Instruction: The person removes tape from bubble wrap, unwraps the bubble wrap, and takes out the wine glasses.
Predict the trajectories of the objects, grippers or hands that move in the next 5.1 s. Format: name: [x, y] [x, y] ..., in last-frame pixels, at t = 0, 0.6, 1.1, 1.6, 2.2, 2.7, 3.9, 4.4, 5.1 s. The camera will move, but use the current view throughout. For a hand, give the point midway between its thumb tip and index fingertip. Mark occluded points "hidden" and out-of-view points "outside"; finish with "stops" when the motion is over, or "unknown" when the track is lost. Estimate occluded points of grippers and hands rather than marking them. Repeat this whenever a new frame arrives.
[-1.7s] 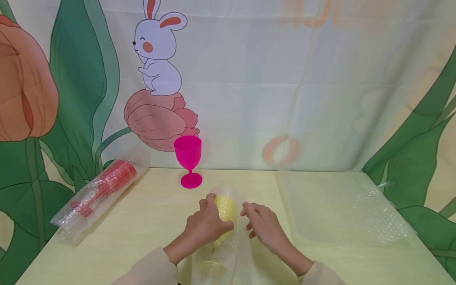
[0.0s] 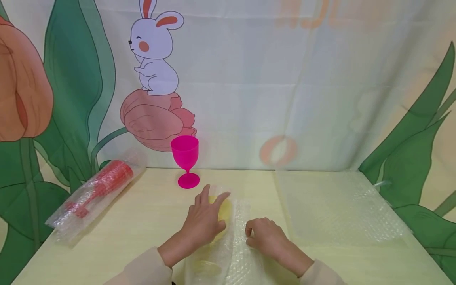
yellow plastic wine glass: [217, 227] [209, 228] [202, 228] [195, 228] [189, 227] [180, 227] [162, 226] stops
clear bubble wrap sheet: [221, 239] [216, 241] [213, 243] [210, 244] [208, 244] [206, 244] [199, 245] stops
left hand: [220, 201] [216, 212] [205, 209] [197, 206] [195, 212] [180, 206] [160, 214] [159, 218] [166, 206]

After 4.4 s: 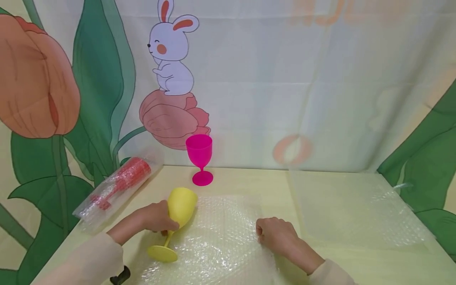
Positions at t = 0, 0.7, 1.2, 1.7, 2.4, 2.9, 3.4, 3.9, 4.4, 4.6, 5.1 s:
yellow plastic wine glass: [177, 220] [176, 220] [173, 220] [170, 220] [164, 214] [164, 214] [163, 216] [162, 221] [160, 225] [158, 226] [157, 228]
left hand: [174, 213] [180, 202] [177, 192] [177, 195] [167, 188] [164, 184] [163, 186] [162, 193] [161, 200] [158, 202] [163, 210]

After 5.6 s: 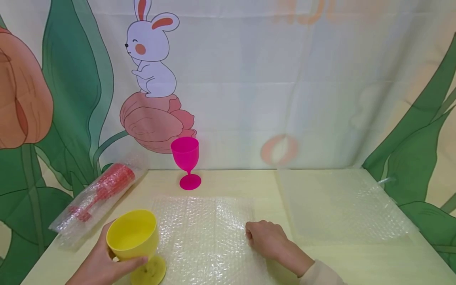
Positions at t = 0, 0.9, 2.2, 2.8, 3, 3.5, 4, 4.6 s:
yellow plastic wine glass: [138, 246] [141, 237] [157, 208] [170, 199] [173, 196] [189, 188] [200, 181] [212, 173]
left hand: [143, 227] [146, 218] [163, 192] [171, 185] [175, 182] [188, 177] [197, 170] [210, 163]

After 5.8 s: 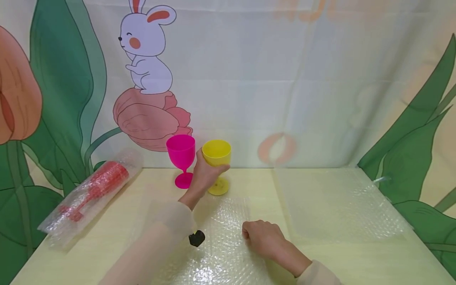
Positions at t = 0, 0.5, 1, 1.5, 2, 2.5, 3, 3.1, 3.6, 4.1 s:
left hand: [214, 155] [214, 153] [214, 153] [214, 153] [214, 152] [214, 152] [214, 155] [214, 157] [207, 166] [198, 174]

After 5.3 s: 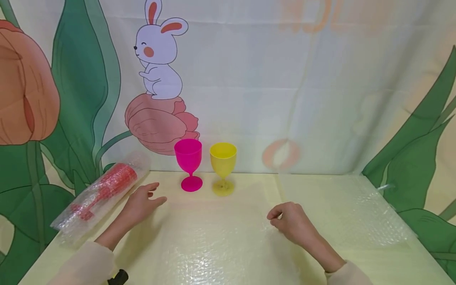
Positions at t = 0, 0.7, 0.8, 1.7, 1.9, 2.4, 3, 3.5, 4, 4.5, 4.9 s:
clear bubble wrap sheet: [224, 244] [240, 243] [242, 243] [268, 238] [274, 236] [297, 227] [323, 209] [338, 202] [347, 202] [343, 209] [341, 211]
left hand: [166, 186] [144, 185] [141, 184] [111, 186] [110, 186] stops
right hand: [261, 213] [273, 209] [274, 209] [295, 198] [300, 195] [322, 185] [341, 177] [355, 174] [361, 173] [357, 170] [353, 179]

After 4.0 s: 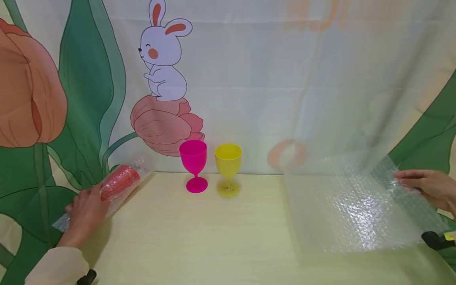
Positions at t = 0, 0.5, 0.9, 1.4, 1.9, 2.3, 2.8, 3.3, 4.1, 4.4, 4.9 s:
clear bubble wrap sheet: [356, 205] [352, 211] [350, 213] stops
red wine glass in bubble wrap: [104, 196] [104, 195] [104, 196] [104, 196] [105, 197] [107, 202] [115, 208] [126, 213] [142, 222] [147, 225] [159, 232]
left hand: [114, 189] [114, 189] [114, 190] [114, 189] [113, 190] [115, 191] [120, 197] [129, 200] [145, 207] [149, 211] [159, 219]
right hand: [370, 174] [366, 172] [362, 181] [360, 185] [358, 186] [339, 189] [318, 192] [301, 193] [274, 199] [264, 205] [248, 214]

